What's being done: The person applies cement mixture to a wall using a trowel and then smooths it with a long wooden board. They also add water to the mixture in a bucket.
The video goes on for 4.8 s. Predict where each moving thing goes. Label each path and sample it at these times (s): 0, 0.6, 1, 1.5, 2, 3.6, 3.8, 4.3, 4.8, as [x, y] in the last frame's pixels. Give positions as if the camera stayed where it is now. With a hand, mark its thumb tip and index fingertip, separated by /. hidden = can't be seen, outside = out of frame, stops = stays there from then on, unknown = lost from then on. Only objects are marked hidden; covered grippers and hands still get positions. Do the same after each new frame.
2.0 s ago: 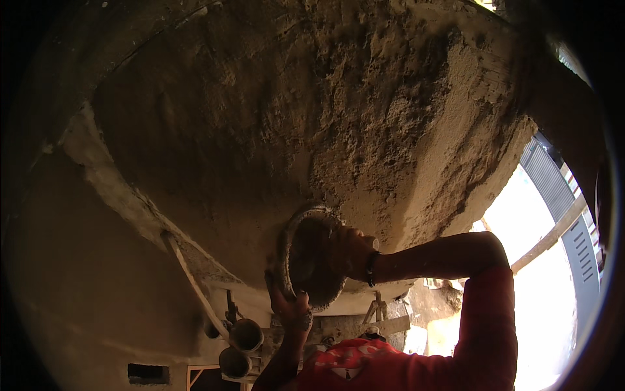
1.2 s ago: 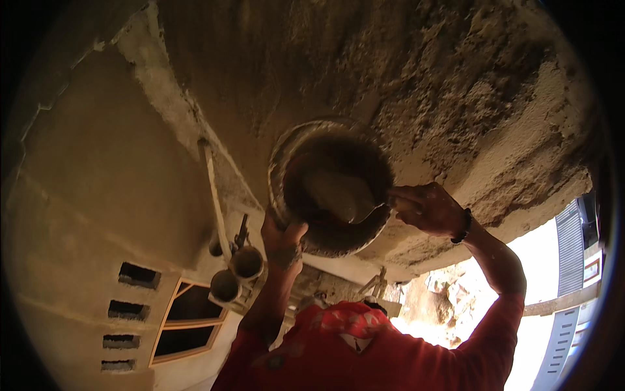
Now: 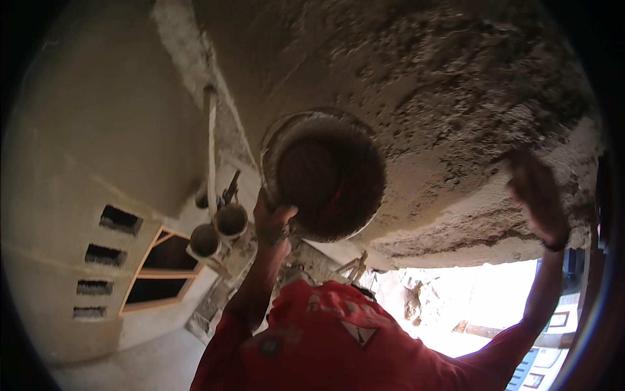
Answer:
mortar-coated black bucket: [323, 175] [307, 172] [312, 172] [307, 181] [285, 165] [240, 182] [234, 204] [234, 222] [234, 288]
wooden-handled trowel: [508, 161] [334, 152] [346, 152] [345, 148] [323, 126] [217, 208] [299, 50] [364, 121] [307, 222]
left hand: [293, 210]/[280, 180] [275, 204]/[264, 174] [280, 200]/[268, 168] [290, 207]/[268, 176] [266, 202]/[245, 170] [220, 222]/[211, 209] [223, 227]/[213, 214] [231, 242]/[229, 237] [241, 304]/[241, 303]
right hand: [505, 187]/[502, 166] [353, 183]/[334, 170] [358, 175]/[338, 155] [360, 182]/[348, 168] [344, 161]/[323, 141] [288, 186]/[244, 120] [347, 36]/[336, 32] [400, 146]/[404, 124] [326, 219]/[320, 213]

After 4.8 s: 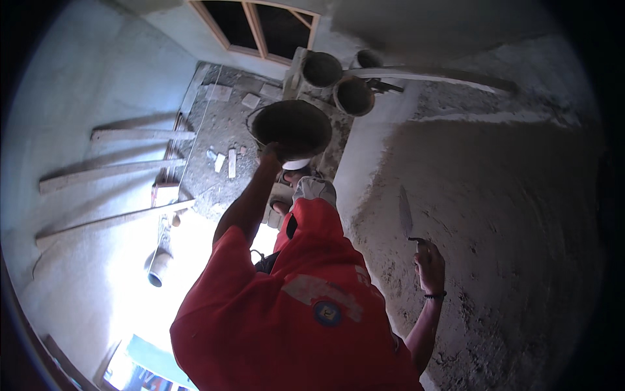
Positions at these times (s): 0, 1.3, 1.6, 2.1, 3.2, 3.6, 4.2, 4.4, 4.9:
wooden-handled trowel: [408, 227] [348, 254] [341, 268] [360, 184] [352, 103] stops
long wooden board: [430, 75] [430, 75] [430, 75] [430, 75] [449, 84] [448, 84] [426, 25] [435, 11] [476, 17]
left hand: [273, 143]/[276, 144] [319, 137]/[311, 125] [282, 147]/[275, 137] [280, 160]/[274, 149] [457, 85]/[465, 66] [473, 90]/[477, 79] [480, 40]/[482, 26] [499, 35]/[500, 20] unknown
right hand: [418, 254]/[421, 244] [350, 275]/[354, 272] [346, 283]/[341, 289] [371, 209]/[366, 214] [359, 241]/[357, 243] [324, 251]/[320, 250] [361, 238]/[359, 239] [379, 229]/[379, 228] [382, 199]/[375, 197]

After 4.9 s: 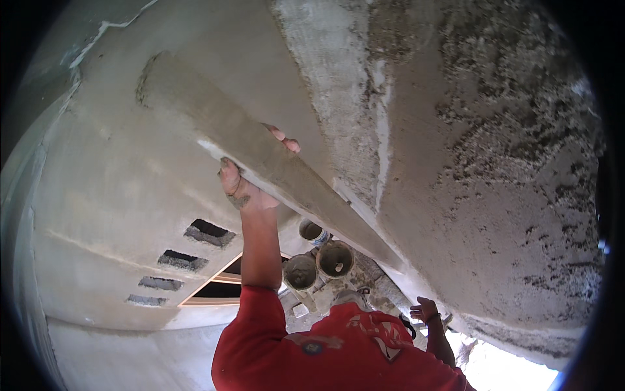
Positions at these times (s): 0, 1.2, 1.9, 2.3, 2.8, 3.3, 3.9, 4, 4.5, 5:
long wooden board: [278, 171] [443, 286] [470, 282] [473, 262] [502, 241] [514, 253] [546, 247] [549, 257] [570, 229] [574, 247]
left hand: [220, 166]/[252, 121] [355, 190]/[364, 188] [406, 205]/[411, 206] [400, 179]/[402, 177] [370, 98]/[370, 96] [398, 120]/[390, 112] [384, 82]/[391, 86] [417, 104]/[422, 105] [350, 32]/[355, 32] [425, 68]/[432, 72]
right hand: [422, 297]/[419, 299] [490, 356]/[490, 350] [504, 346]/[508, 343] [514, 333]/[518, 331] [542, 317]/[539, 315] [539, 327]/[550, 332] unknown

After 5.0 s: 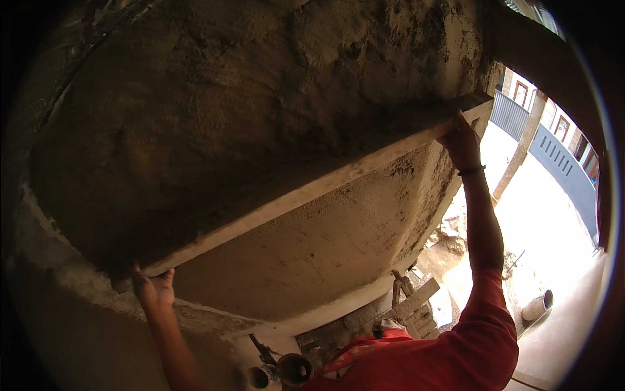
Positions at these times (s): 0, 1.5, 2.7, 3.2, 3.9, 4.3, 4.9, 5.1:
long wooden board: [312, 184] [267, 120] [311, 287] [322, 290] [248, 364] [239, 370] [242, 357] [250, 349]
left hand: [133, 261]/[141, 251] [78, 230]/[87, 223] [239, 346]/[246, 339] [274, 360]/[279, 352] outside outside outside outside
right hand: [444, 125]/[443, 115] [433, 85]/[443, 61] [460, 140]/[457, 123] [428, 116]/[411, 107] [231, 390]/[213, 384] outside [227, 384]/[199, 364] [230, 376]/[198, 338]

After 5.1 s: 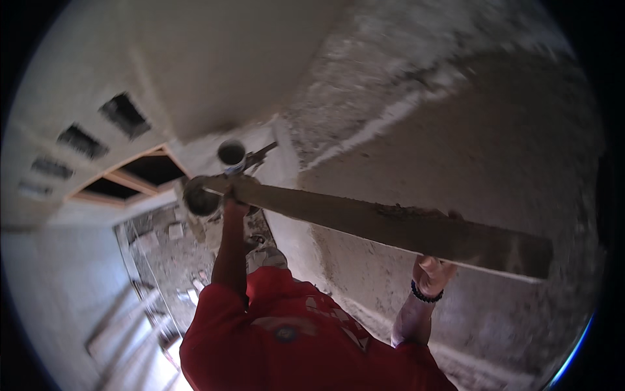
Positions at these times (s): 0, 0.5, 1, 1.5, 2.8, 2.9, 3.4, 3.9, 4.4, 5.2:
long wooden board: [371, 221] [400, 269] [461, 284] [477, 275] [535, 265] [555, 267] [584, 275] [522, 272] [572, 266] [526, 319]
left hand: [230, 183]/[242, 176] [291, 167]/[295, 167] [449, 178]/[442, 169] [485, 182]/[476, 171] [571, 207]/[556, 184] [587, 177]/[573, 162] unknown
right hand: [430, 267]/[456, 219] [458, 337]/[464, 331] [449, 364]/[455, 370] [455, 365]/[464, 369] [483, 380]/[490, 383] [494, 378]/[501, 384] [534, 364]/[544, 369] [477, 378]/[485, 381] [510, 374]/[517, 379] [484, 382]/[495, 383]

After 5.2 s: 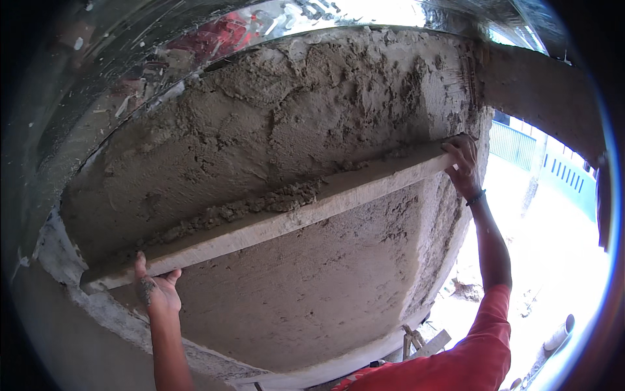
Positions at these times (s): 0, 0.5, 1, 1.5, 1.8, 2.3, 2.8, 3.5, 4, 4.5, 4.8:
long wooden board: [293, 211] [191, 140] [196, 110] [204, 147] [237, 271] [260, 363] outside outside outside hidden hidden
left hand: [131, 250]/[144, 249] [71, 199]/[79, 200] [68, 178]/[77, 179] [85, 201]/[97, 211] [125, 306]/[134, 302] outside/[206, 387] outside outside outside outside unknown
right hand: [447, 160]/[444, 140] [425, 86]/[427, 58] [426, 64]/[422, 38] [467, 83]/[467, 61] [473, 145]/[475, 114] [434, 206]/[421, 170] [233, 385]/[196, 364] outside outside unknown

